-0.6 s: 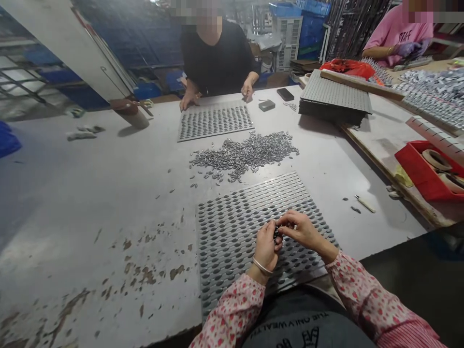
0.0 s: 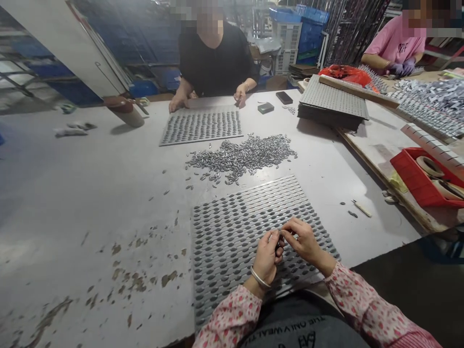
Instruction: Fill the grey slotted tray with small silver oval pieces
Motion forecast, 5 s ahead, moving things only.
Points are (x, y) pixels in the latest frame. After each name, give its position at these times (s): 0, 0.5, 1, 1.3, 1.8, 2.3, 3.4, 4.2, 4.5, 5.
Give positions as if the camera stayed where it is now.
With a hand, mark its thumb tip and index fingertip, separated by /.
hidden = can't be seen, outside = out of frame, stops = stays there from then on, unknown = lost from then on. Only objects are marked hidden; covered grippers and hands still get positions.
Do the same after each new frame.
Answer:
handful of small silver oval pieces: (278, 244) (271, 247) (272, 244) (271, 241) (270, 241) (269, 244) (268, 244) (269, 243) stops
left hand: (279, 230)/(282, 236) (272, 233)/(275, 232) (273, 230)/(274, 228) (273, 228)/(273, 226) (271, 227)/(271, 228) (271, 232)/(271, 231) (268, 233)/(270, 233) (269, 229)/(272, 226) (274, 230)/(276, 230) (273, 234)/(273, 233)
right hand: (284, 232)/(283, 236) (285, 205)/(284, 206) (280, 208)/(282, 209) (276, 227)/(273, 223) (277, 224)/(278, 226) (276, 206)/(280, 207) (284, 204)/(282, 204) (273, 231)/(272, 231) (278, 226)/(277, 228) (286, 206)/(284, 206)

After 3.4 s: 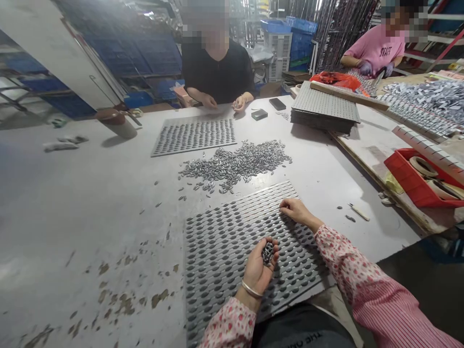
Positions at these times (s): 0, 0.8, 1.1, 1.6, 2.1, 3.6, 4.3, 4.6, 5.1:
left hand: (267, 240)/(270, 240) (268, 236)/(271, 233) (274, 237)/(275, 237) (273, 241)/(273, 240) (271, 239)/(274, 232) (274, 238)/(274, 240) (274, 239)/(274, 237) (275, 236)/(273, 235) (274, 234)/(272, 230)
right hand: (282, 209)/(281, 209) (272, 238)/(271, 238) (277, 232)/(276, 235) (285, 211)/(283, 211) (278, 225)/(279, 225) (285, 216)/(286, 216) (285, 207)/(287, 209) (285, 209)/(286, 211) (278, 224)/(279, 227)

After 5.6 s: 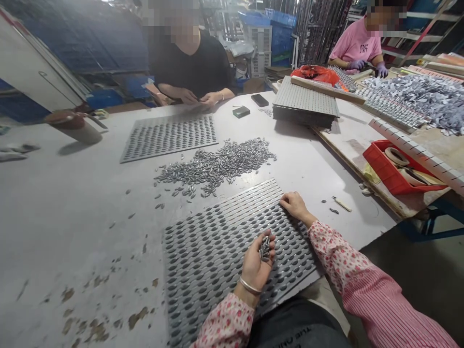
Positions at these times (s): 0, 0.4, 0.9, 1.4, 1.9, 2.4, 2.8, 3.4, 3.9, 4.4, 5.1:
right hand: (281, 201)/(282, 203) (273, 223)/(272, 221) (279, 206)/(274, 206) (286, 199)/(285, 200) (272, 236)/(272, 235) (283, 203)/(284, 204) (274, 222)/(274, 221) (284, 203)/(283, 207) (287, 197)/(288, 200) (288, 195)/(290, 199) (276, 212)/(277, 213)

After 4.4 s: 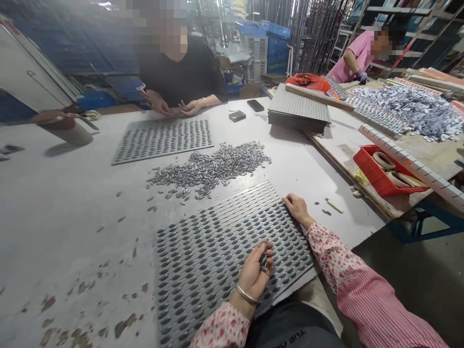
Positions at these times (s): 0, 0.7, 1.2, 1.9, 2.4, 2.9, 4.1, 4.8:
handful of small silver oval pieces: (263, 259) (261, 255) (254, 254) (258, 263) (266, 280) (263, 278) (251, 256) (250, 253)
left hand: (265, 245)/(266, 242) (262, 235)/(260, 239) (253, 240)/(253, 233) (257, 247)/(258, 242) (264, 261)/(267, 259) (261, 261)/(261, 255) (248, 241)/(247, 240) (245, 237)/(246, 235)
right hand: (284, 199)/(285, 202) (272, 215)/(272, 217) (254, 214)/(250, 215) (253, 215)/(254, 216) (249, 248)/(247, 247) (250, 224)/(249, 226) (254, 212)/(257, 213) (247, 234)/(247, 232)

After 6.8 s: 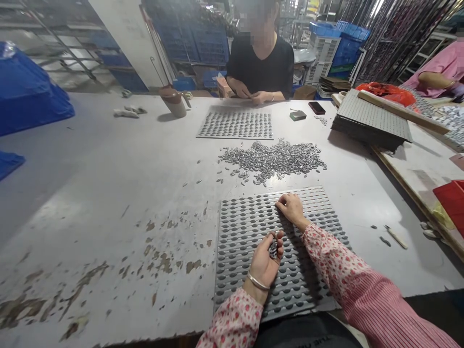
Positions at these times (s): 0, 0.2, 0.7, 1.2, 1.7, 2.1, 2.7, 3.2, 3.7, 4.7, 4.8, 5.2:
handful of small silver oval pieces: (273, 247) (272, 246) (270, 248) (268, 236) (268, 245) (267, 243) (266, 238) (266, 241) (267, 234) (269, 238) (270, 239) (274, 250)
left hand: (273, 235)/(274, 234) (272, 236)/(274, 232) (271, 234)/(270, 230) (267, 227)/(269, 222) (268, 229)/(270, 228) (267, 228)/(269, 227) (266, 228)/(269, 225) (265, 226)/(267, 227) (266, 227)/(267, 222) (265, 227)/(270, 221) (266, 226)/(272, 222) (277, 237)/(275, 238)
right hand: (277, 203)/(280, 204) (272, 207)/(274, 206) (270, 207)/(270, 209) (276, 205)/(276, 206) (276, 201)/(274, 201) (275, 202)/(274, 203) (275, 197)/(272, 197) (272, 201)/(272, 201) (273, 199)/(272, 199) (271, 231)/(268, 227) (270, 232)/(268, 228) (279, 237)/(280, 239)

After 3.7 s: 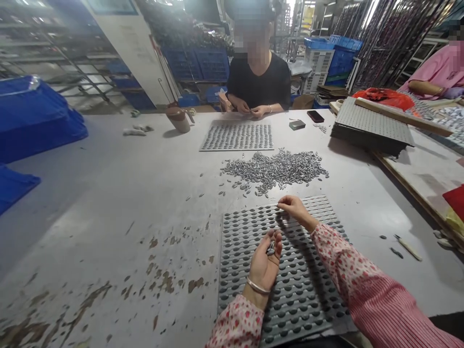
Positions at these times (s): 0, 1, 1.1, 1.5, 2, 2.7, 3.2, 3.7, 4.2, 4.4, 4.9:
handful of small silver oval pieces: (272, 246) (274, 250) (276, 250) (280, 262) (277, 261) (279, 265) (277, 266) (272, 260) (276, 252) (278, 254) (278, 259)
left hand: (271, 238)/(272, 232) (270, 237)/(275, 231) (271, 237)/(277, 232) (282, 249)/(281, 249) (277, 252)/(280, 248) (281, 257)/(282, 250) (279, 255)/(279, 251) (273, 244)/(273, 245) (277, 241)/(279, 240) (278, 246)/(280, 241) (279, 246)/(279, 243)
right hand: (277, 207)/(276, 208) (276, 241)/(273, 237) (275, 243)/(273, 239) (285, 248)/(286, 250) (285, 222)/(283, 223) (279, 224)/(279, 224) (276, 221)/(277, 220) (278, 228)/(276, 229) (284, 231)/(284, 232) (286, 219)/(286, 220) (286, 217)/(286, 218)

